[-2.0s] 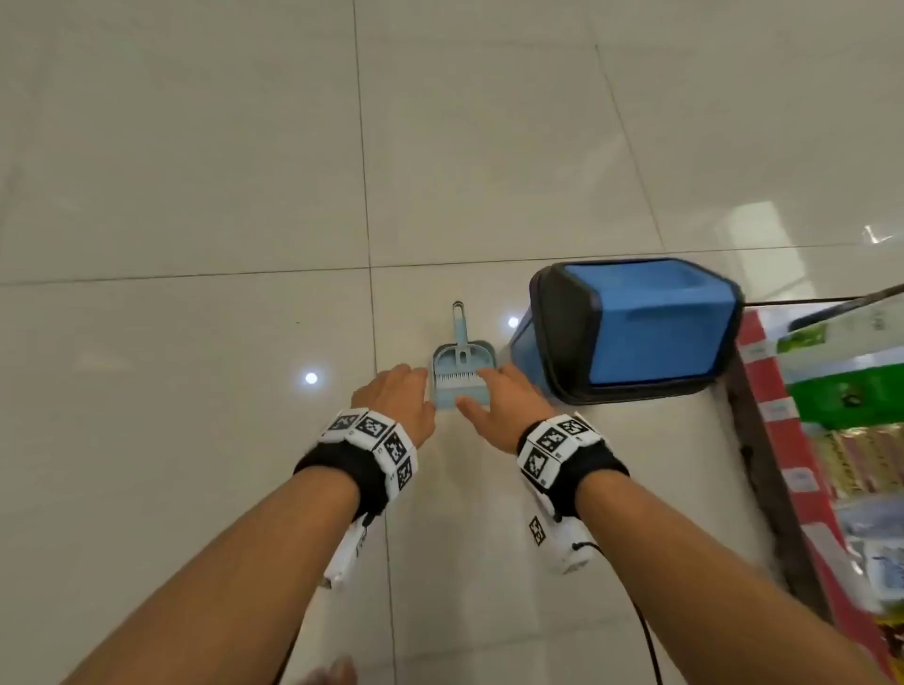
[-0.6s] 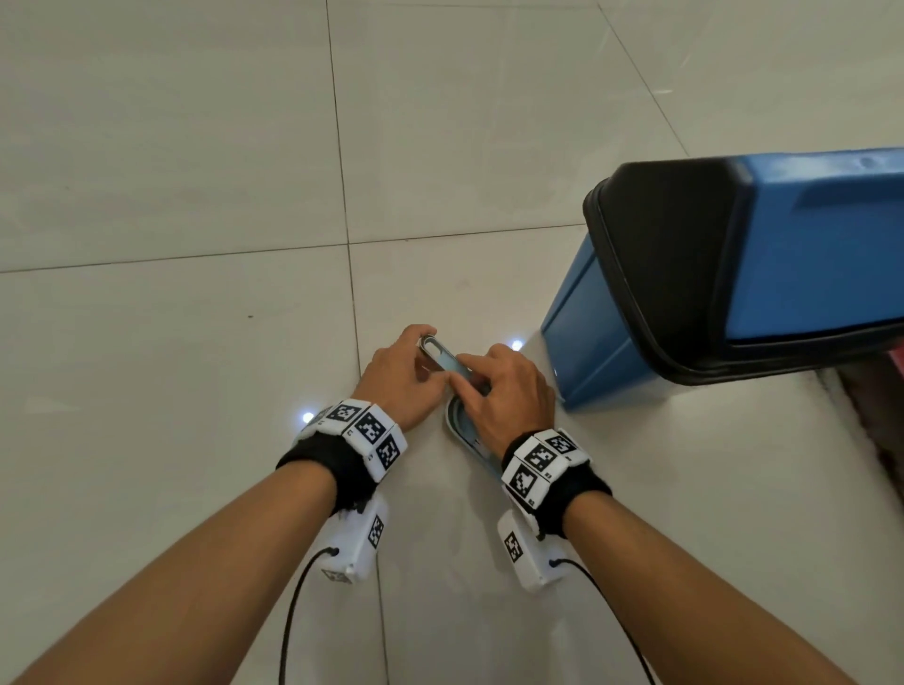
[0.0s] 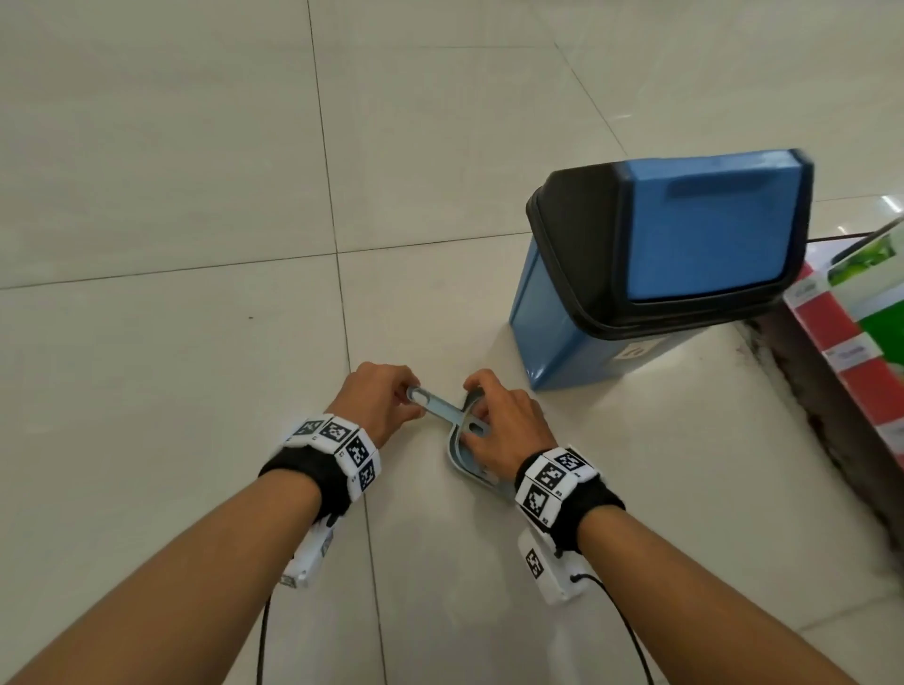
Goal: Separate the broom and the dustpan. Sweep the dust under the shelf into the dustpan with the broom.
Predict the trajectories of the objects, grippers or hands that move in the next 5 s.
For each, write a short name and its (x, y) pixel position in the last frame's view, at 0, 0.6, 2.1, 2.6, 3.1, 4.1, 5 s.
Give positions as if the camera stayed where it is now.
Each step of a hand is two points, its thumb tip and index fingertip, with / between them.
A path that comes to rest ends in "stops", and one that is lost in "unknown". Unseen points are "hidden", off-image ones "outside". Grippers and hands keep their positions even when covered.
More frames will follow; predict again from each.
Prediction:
small light blue dustpan: (472, 449) (519, 483) (702, 465) (733, 436) (717, 409) (714, 438) (727, 445)
small light blue hand broom: (472, 418) (530, 451) (839, 527) (855, 438) (762, 327) (729, 345) (810, 428)
left hand: (424, 408)/(418, 386) (457, 459)/(464, 423) (680, 485)/(652, 461) (709, 447)/(681, 419) (696, 422)/(681, 416) (690, 452)/(682, 445) (701, 456)/(688, 454)
right hand: (463, 433)/(465, 392) (533, 462)/(523, 433) (898, 552)/(896, 557) (879, 468)/(867, 446) (781, 354)/(778, 335) (763, 369)/(747, 368) (853, 458)/(839, 455)

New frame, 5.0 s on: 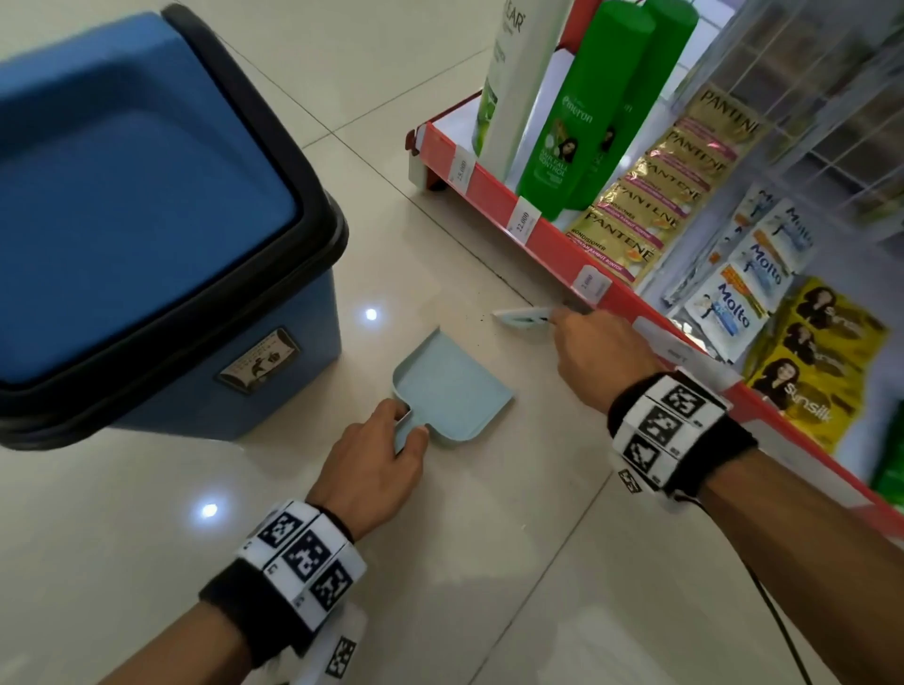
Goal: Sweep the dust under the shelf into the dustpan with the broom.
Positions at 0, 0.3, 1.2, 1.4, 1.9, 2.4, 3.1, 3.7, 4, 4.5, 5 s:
small light blue dustpan: (448, 388) (441, 395) (443, 402) (444, 398) (437, 404) (451, 431) (463, 459) (486, 415) (499, 418) (483, 432) (490, 437)
small light blue hand broom: (525, 316) (446, 270) (516, 305) (496, 291) (532, 328) (520, 345) (567, 392) (574, 337) (565, 348) (595, 391) (577, 360)
left hand: (423, 420)/(419, 418) (417, 427)/(411, 430) (418, 430)/(410, 435) (417, 427)/(413, 428) (408, 434)/(404, 438) (419, 460)/(412, 465) (429, 482)/(410, 504) (453, 439)/(441, 449) (465, 442)/(453, 452) (452, 454)/(439, 463) (459, 460)/(444, 469)
right hand: (564, 331)/(557, 329) (476, 279)/(464, 273) (552, 313)/(549, 323) (527, 289)/(531, 298) (567, 323)/(575, 339) (556, 344)/(551, 349) (604, 394)/(587, 389) (600, 360)/(610, 376) (598, 350)/(588, 349) (625, 392)/(620, 397) (602, 364)/(604, 372)

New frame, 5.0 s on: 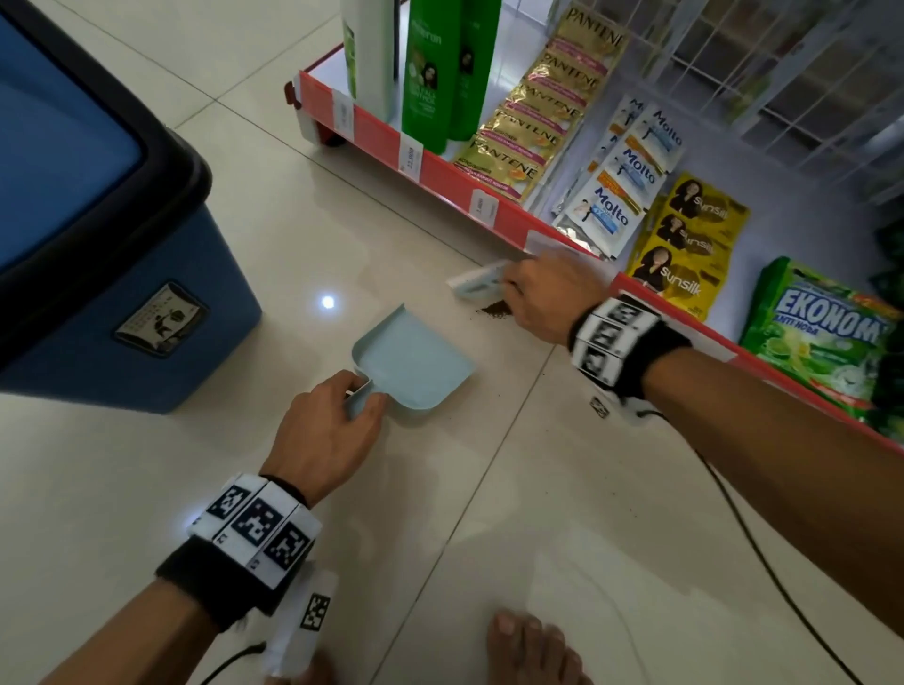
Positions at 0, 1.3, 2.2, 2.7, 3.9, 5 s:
small light blue dustpan: (408, 362) (356, 421) (386, 449) (408, 437) (472, 402) (501, 412)
small light blue hand broom: (482, 281) (485, 333) (486, 352) (545, 381) (518, 271) (594, 354)
left hand: (381, 386)/(371, 398) (323, 449)/(305, 480) (345, 475)/(314, 498) (370, 457)/(337, 481) (437, 420)/(401, 450) (464, 431)/(427, 452)
right hand: (501, 279)/(509, 288) (506, 331)/(513, 333) (527, 339)/(502, 331) (581, 368)/(557, 364) (551, 303)/(541, 287) (632, 364)/(619, 359)

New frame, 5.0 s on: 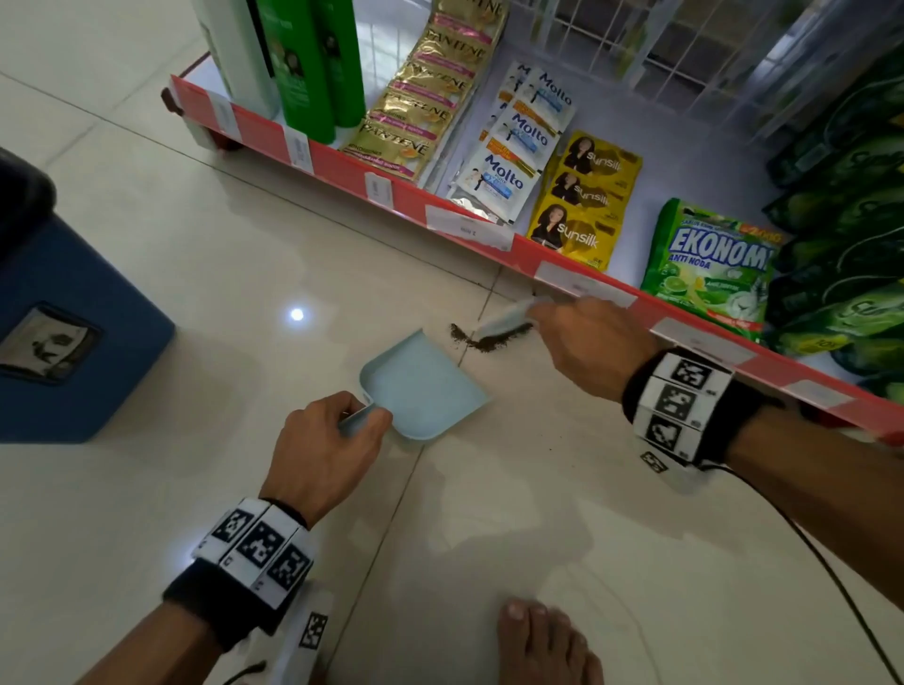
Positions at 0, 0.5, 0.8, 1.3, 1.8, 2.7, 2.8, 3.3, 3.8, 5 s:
small light blue dustpan: (420, 387) (425, 407) (440, 397) (449, 395) (470, 397) (543, 415) (539, 414) (583, 422) (616, 432) (612, 432)
small light blue hand broom: (507, 318) (490, 341) (492, 304) (548, 330) (560, 325) (675, 356) (659, 364) (721, 390) (807, 416) (754, 404)
left hand: (381, 410)/(353, 437) (388, 426)/(353, 452) (404, 416)/(374, 440) (412, 413)/(380, 440) (432, 414)/(399, 438) (510, 433)/(478, 447) (507, 432)/(476, 447) (557, 434)/(523, 447) (579, 441)/(559, 450) (581, 446)/(547, 454)
right hand: (541, 322)/(533, 319) (535, 348)/(516, 347) (533, 335)/(517, 308) (582, 353)/(578, 351) (581, 352)/(583, 351) (692, 391)/(684, 381) (652, 397)/(657, 386) (716, 417)/(714, 404) (800, 438)/(791, 431) (762, 429)/(752, 423)

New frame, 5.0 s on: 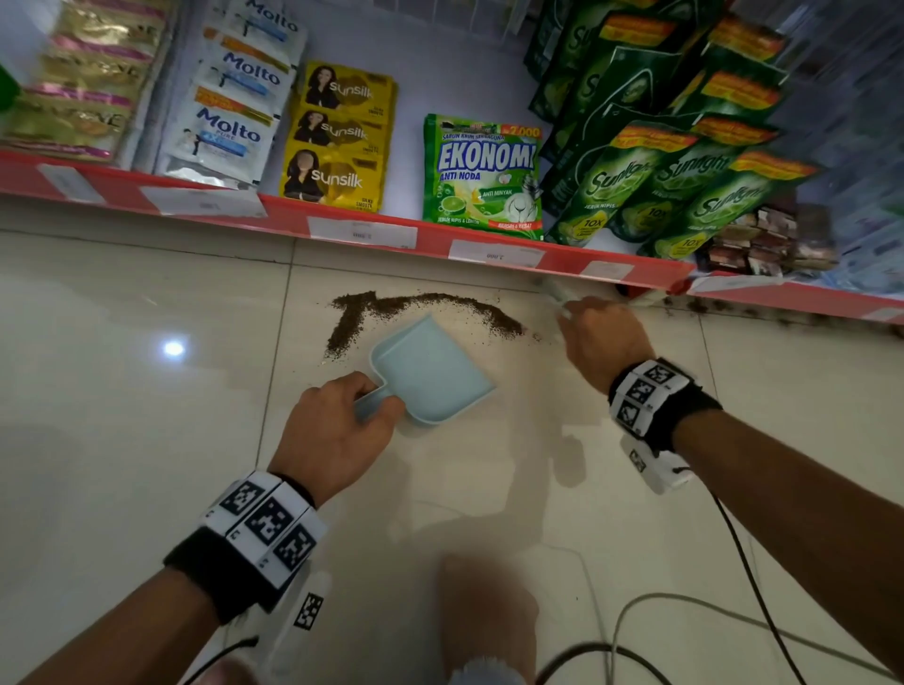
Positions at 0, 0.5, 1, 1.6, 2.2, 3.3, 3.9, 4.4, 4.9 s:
small light blue dustpan: (428, 371) (415, 372) (395, 379) (338, 385) (294, 392) (220, 414) (211, 422) (232, 423) (227, 429)
small light blue hand broom: (562, 297) (559, 287) (535, 282) (462, 271) (368, 279) (236, 274) (254, 297) (246, 296) (205, 263)
left hand: (398, 396)/(374, 417) (390, 394)/(363, 417) (368, 402)/(344, 427) (307, 411)/(284, 442) (261, 429)/(245, 458) (188, 453)/(173, 493) (174, 465)/(162, 502) (199, 457)/(165, 512) (189, 466)/(164, 514)
right hand: (572, 317)/(567, 315) (564, 299)/(568, 309) (534, 282)/(543, 292) (477, 291)/(483, 295) (392, 293)/(394, 288) (268, 259)/(269, 260) (293, 275)/(279, 274) (290, 283)/(266, 275) (257, 259)/(242, 250)

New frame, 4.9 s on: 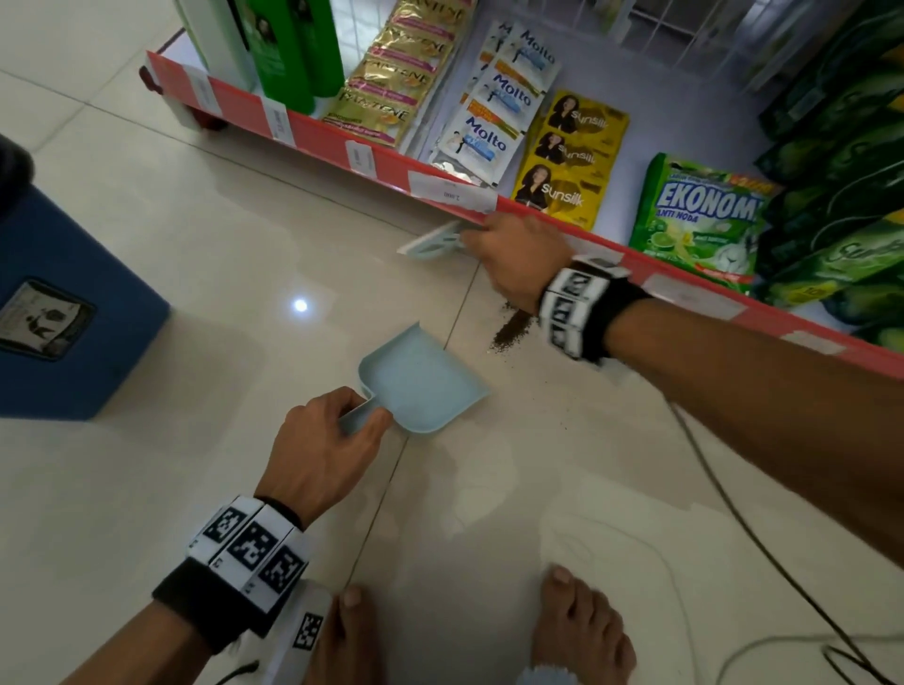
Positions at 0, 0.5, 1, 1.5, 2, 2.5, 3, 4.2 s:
small light blue dustpan: (418, 381) (395, 397) (393, 415) (444, 392) (507, 390) (583, 394) (619, 407) (521, 418)
small light blue hand broom: (435, 242) (485, 295) (489, 327) (511, 261) (644, 318) (668, 348) (705, 393) (622, 348)
left hand: (385, 401)/(356, 433) (363, 424)/(331, 453) (360, 443)/(332, 466) (408, 408)/(377, 439) (476, 405)/(444, 425) (547, 405)/(519, 420) (582, 414)/(554, 430) (487, 436)/(456, 457)
right hand: (478, 248)/(464, 237) (532, 292)/(506, 282) (526, 321)/(524, 321) (554, 280)/(550, 280) (677, 336)/(683, 331) (693, 346)/(690, 363) (747, 380)/(740, 409) (638, 360)/(645, 384)

